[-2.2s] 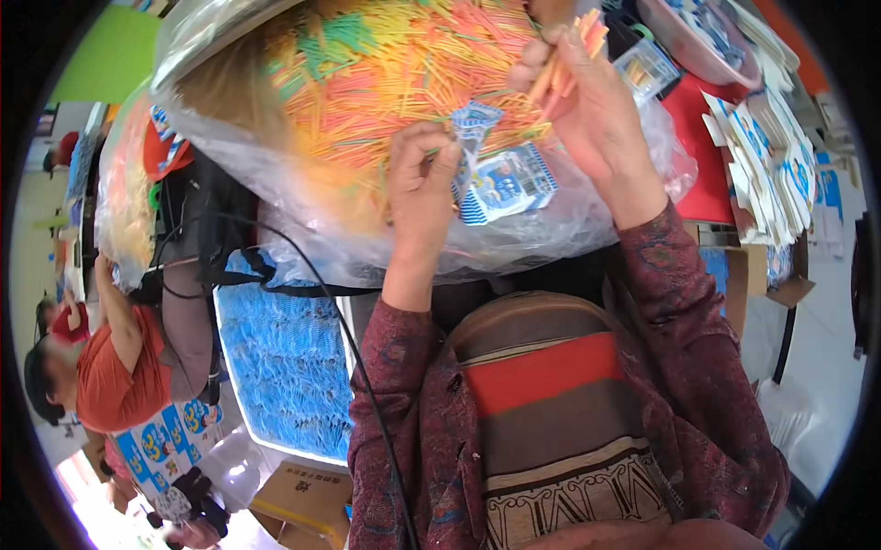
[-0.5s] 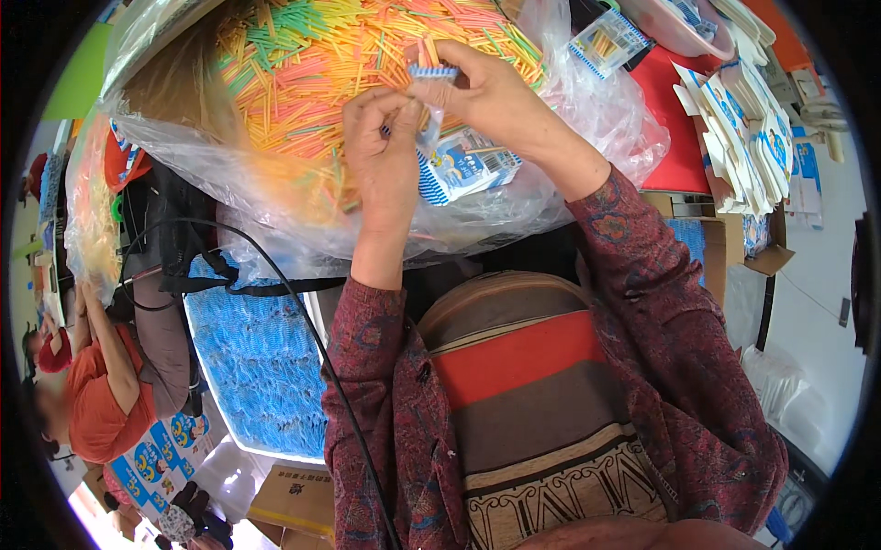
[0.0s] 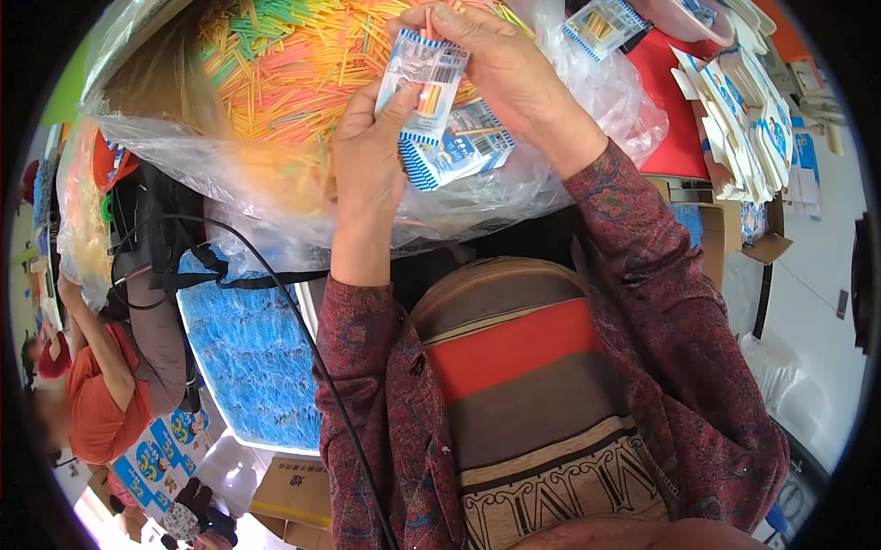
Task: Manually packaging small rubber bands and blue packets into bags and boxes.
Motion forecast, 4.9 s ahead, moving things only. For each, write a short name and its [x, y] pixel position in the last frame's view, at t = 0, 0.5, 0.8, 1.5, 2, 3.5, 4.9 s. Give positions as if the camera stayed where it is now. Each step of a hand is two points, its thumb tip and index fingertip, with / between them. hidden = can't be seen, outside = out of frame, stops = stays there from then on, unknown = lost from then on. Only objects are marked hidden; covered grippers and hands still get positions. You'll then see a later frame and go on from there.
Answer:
blue and white plastic packet: [421, 85] [406, 83] [390, 93] [443, 95] [426, 99] [601, 34] [603, 46]
blue and white plastic packet: [461, 148] [461, 148] [461, 148] [461, 148] [461, 148] [478, 135] [474, 109]
bunch of thin colorful sticks: [428, 94] [411, 89] [390, 86] [448, 106] [432, 112] [599, 34] [603, 39]
single thin yellow stick: [476, 132] [476, 132] [472, 130] [450, 41] [438, 50] hidden hidden
left hand: [408, 89]/[409, 79] [373, 83]/[383, 66] [368, 85]/[371, 64] [418, 99]/[428, 85] [399, 95]/[415, 83] [458, 141]/[449, 119] [458, 110]/[451, 93]
right hand: [438, 6]/[402, 23] [437, 18]/outside [481, 113]/[472, 99] [466, 18]/outside [446, 28]/[436, 30] [601, 22]/[608, 7] [480, 106]/[486, 83]

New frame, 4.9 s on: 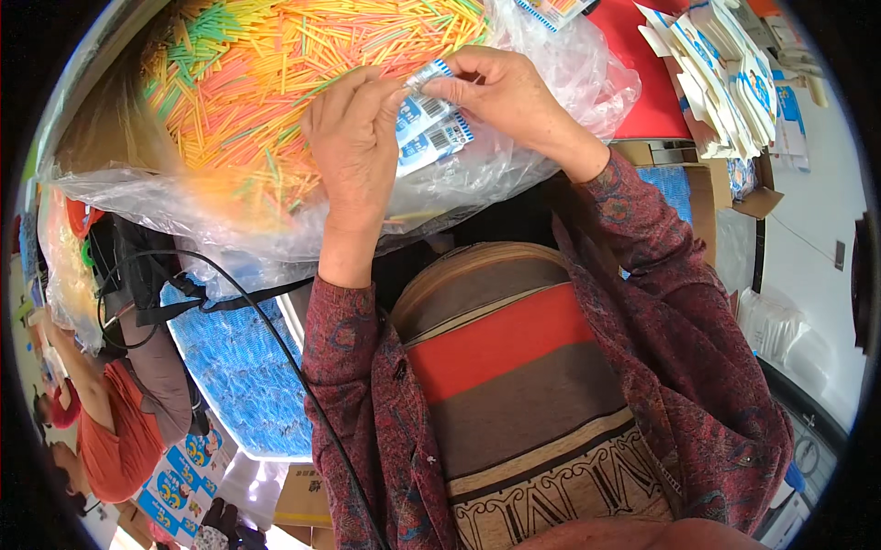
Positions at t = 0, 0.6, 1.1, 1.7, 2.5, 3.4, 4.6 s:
blue and white plastic packet: [420, 96] [426, 141] [433, 130] [433, 132] [423, 121] [288, 32] [363, 77]
bunch of thin colorful sticks: hidden hidden hidden hidden [373, 33] [377, 6] outside
left hand: [405, 99]/[395, 83] [413, 130]/[409, 118] [422, 129]/[417, 125] [423, 127]/[422, 120] [397, 116]/[399, 116] [291, 43]/[297, 22] [334, 91]/[328, 85]
right hand: [429, 91]/[433, 66] [437, 115]/[442, 123] [415, 36]/[399, 31] [407, 60]/[395, 48] [397, 41]/[404, 33] [361, 14]/[376, 26] outside

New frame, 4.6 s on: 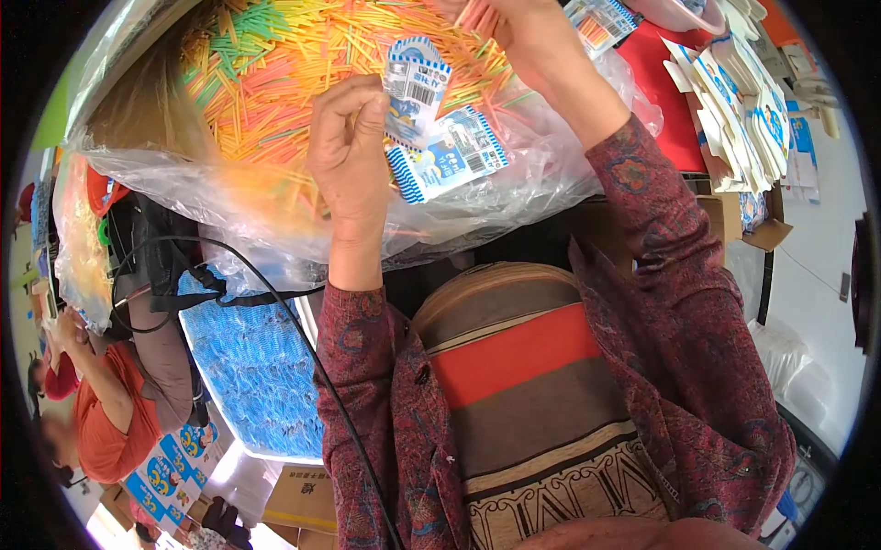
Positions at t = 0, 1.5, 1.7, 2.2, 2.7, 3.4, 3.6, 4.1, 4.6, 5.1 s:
blue and white plastic packet: [414, 92] [415, 94] [414, 89] [411, 85] [409, 88] [539, 64] [596, 25] [581, 43] [591, 54] [591, 54]
blue and white plastic packet: [449, 154] [449, 154] [449, 154] [449, 154] [449, 154] [449, 154] [449, 154] [458, 142] [436, 114] [468, 139]
bunch of thin colorful sticks: [476, 15] [446, 16] [432, 38] [406, 96] [402, 102] [526, 79] [592, 30] [588, 43] hidden hidden
left hand: [383, 101]/[377, 94] [387, 95]/[380, 92] [390, 92]/[384, 91] [388, 87]/[379, 85] [380, 90]/[369, 84] [446, 124]/[426, 85] [443, 149]/[430, 119] [438, 133]/[429, 124] [414, 96]/[406, 90] [440, 132]/[440, 119]
right hand: outside [421, 2]/[395, 25] [402, 13]/[387, 43] [395, 24]/[378, 42] [400, 57]/[393, 47] [530, 60]/[520, 43] [597, 18]/[597, 10] [607, 11]/outside [441, 64]/[443, 75] [472, 128]/[470, 128]

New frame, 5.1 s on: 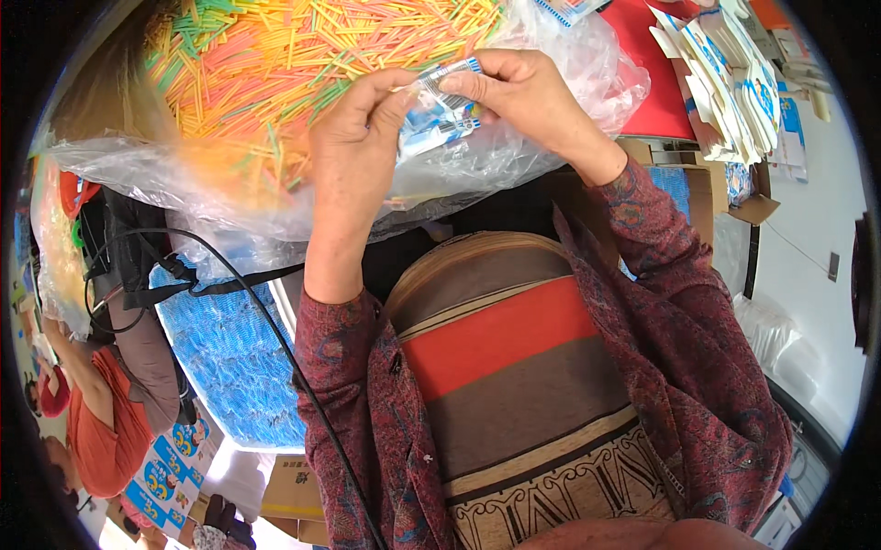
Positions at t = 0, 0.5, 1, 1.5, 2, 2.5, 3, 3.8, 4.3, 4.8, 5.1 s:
blue and white plastic packet: [438, 102] [439, 114] [443, 108] [441, 106] [347, 76] [373, 86] [368, 85] [375, 84] [364, 68] [355, 53] [373, 52]
bunch of thin colorful sticks: hidden hidden hidden [429, 3] [416, 12] outside outside outside [361, 77] [352, 66] [378, 65]
left hand: [407, 94]/[407, 81] [420, 110]/[413, 106] [423, 108]/[416, 109] [419, 101]/[416, 102] [324, 83]/[320, 79] [343, 93]/[338, 81] [342, 86]/[333, 74] [353, 87]/[338, 77] [339, 71]/[333, 64] [324, 59]/[316, 52] [358, 62]/[337, 43]
right hand: [442, 89]/[441, 90] [436, 39]/[431, 28] [430, 42]/[413, 33] [417, 4]/[425, 2] [403, 19]/[402, 18] outside outside outside/[359, 4] outside/[342, 5] [349, 5]/outside [365, 31]/[359, 4]

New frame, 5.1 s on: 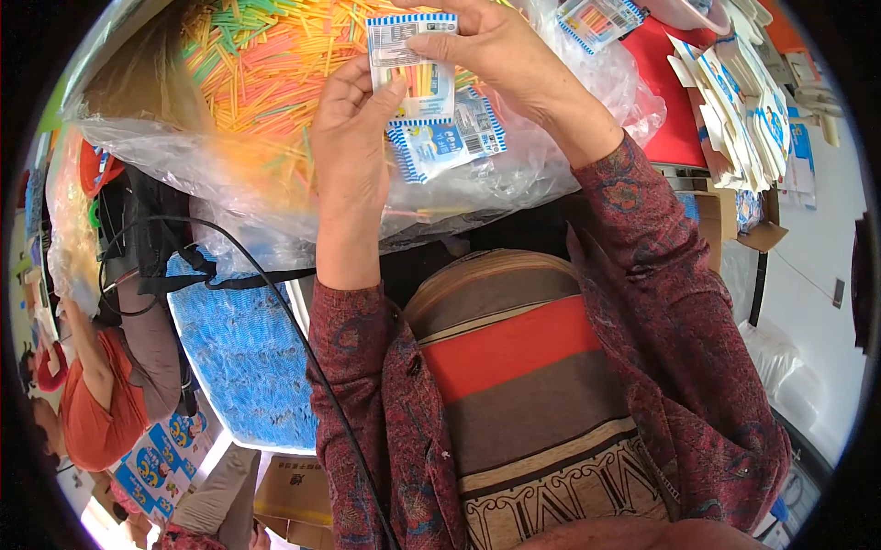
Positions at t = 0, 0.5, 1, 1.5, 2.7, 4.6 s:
blue and white plastic packet: [413, 67] [576, 21] [584, 19] [598, 27] stops
blue and white plastic packet: [449, 139] [449, 139] [479, 119] [480, 108] [477, 121] [475, 119]
bunch of thin colorful sticks: [417, 81] [577, 17] [580, 28] [597, 29] stops
left hand: [397, 75]/[377, 55] [443, 131]/[431, 109] [432, 125]/[423, 111] [428, 106]/[427, 92] [437, 125]/[432, 113] [444, 121]/[435, 121]
right hand: [406, 46]/[400, 19] outside [595, 20]/[607, 5] [462, 92]/[457, 81] [470, 109]/[478, 120] [448, 65]/[426, 40]

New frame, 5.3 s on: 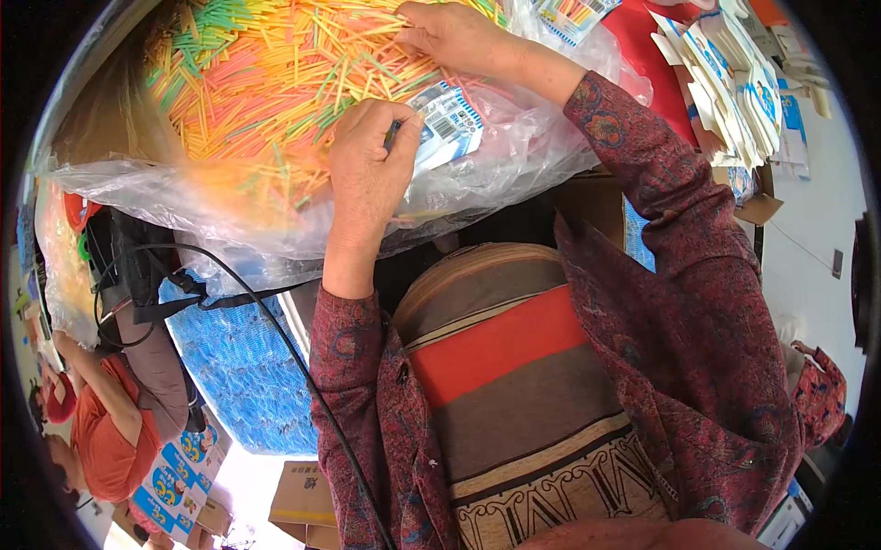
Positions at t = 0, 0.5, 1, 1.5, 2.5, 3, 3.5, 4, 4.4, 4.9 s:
blue and white plastic packet: [440, 122] [440, 124] [441, 126] [441, 123] [339, 38] [368, 39] [386, 81] [378, 89] [380, 82] [402, 102]
bunch of thin colorful sticks: [385, 27] [386, 54] [397, 53] [405, 12] [407, 19] [418, 12] outside outside outside [441, 28]
left hand: [417, 122]/[408, 124] [417, 122]/[408, 124] [418, 124]/[408, 123] [416, 120]/[406, 122] [351, 30]/[366, 4] [328, 54]/[333, 45] [349, 90]/[345, 81] [343, 94]/[342, 90] [345, 87]/[340, 85] [376, 99]/[366, 97]
right hand: [402, 44]/[400, 27] [410, 53]/[418, 39] [419, 77]/[398, 59] [417, 22]/[425, 14] outside [418, 26]/[410, 25] outside outside [420, 20]/[415, 13] [423, 45]/[420, 31]

